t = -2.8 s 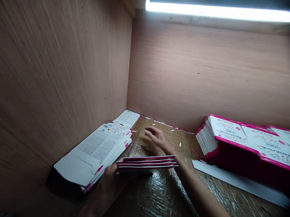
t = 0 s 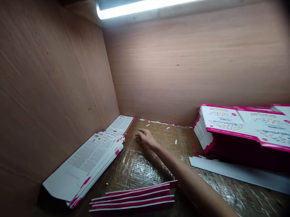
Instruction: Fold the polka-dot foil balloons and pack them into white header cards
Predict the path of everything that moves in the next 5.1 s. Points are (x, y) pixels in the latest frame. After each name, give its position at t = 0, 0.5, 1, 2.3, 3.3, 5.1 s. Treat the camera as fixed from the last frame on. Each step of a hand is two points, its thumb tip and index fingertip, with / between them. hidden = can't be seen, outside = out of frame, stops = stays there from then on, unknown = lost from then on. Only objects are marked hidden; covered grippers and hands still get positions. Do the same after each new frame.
bundle of pink and white Prima balloon packs: hidden hidden (161, 185) (152, 212) (155, 214) outside
white paper band strip: (238, 172) (238, 172) (238, 172) (250, 175) (161, 206) outside

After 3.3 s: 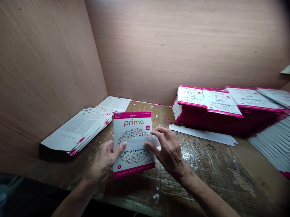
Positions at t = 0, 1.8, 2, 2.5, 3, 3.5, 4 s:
bundle of pink and white Prima balloon packs: (133, 145) (153, 147) (153, 150) (149, 153) (143, 151) (21, 153) (117, 146)
white paper band strip: (137, 143) (147, 151) (147, 154) (145, 154) (140, 153) (18, 168) (120, 146)
white barcode sticker: hidden (88, 186) (88, 186) (88, 186) (88, 186) (72, 202) (116, 169)
left hand: (130, 143)/(129, 143) (139, 138)/(138, 141) (142, 143)/(142, 150) (144, 146)/(143, 147) (139, 148)/(136, 148) (1, 162)/outside (112, 145)/(112, 142)
right hand: (147, 142)/(151, 134) (159, 151)/(155, 149) (160, 153)/(156, 151) (157, 156)/(152, 153) (149, 157)/(146, 153) (86, 179)/(88, 180) (131, 160)/(137, 147)

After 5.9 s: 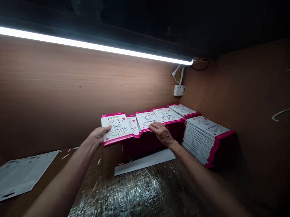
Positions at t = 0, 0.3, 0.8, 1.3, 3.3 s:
bundle of pink and white Prima balloon packs: (116, 128) (130, 122) (131, 122) (130, 121) (126, 134)
left hand: (114, 127)/(113, 125) (126, 119)/(126, 120) (128, 121)/(128, 121) (130, 119)/(117, 113) unknown
right hand: (150, 130)/(147, 127) (149, 131)/(148, 124) (167, 121)/(168, 115) (158, 115)/(162, 110) outside/(145, 207)

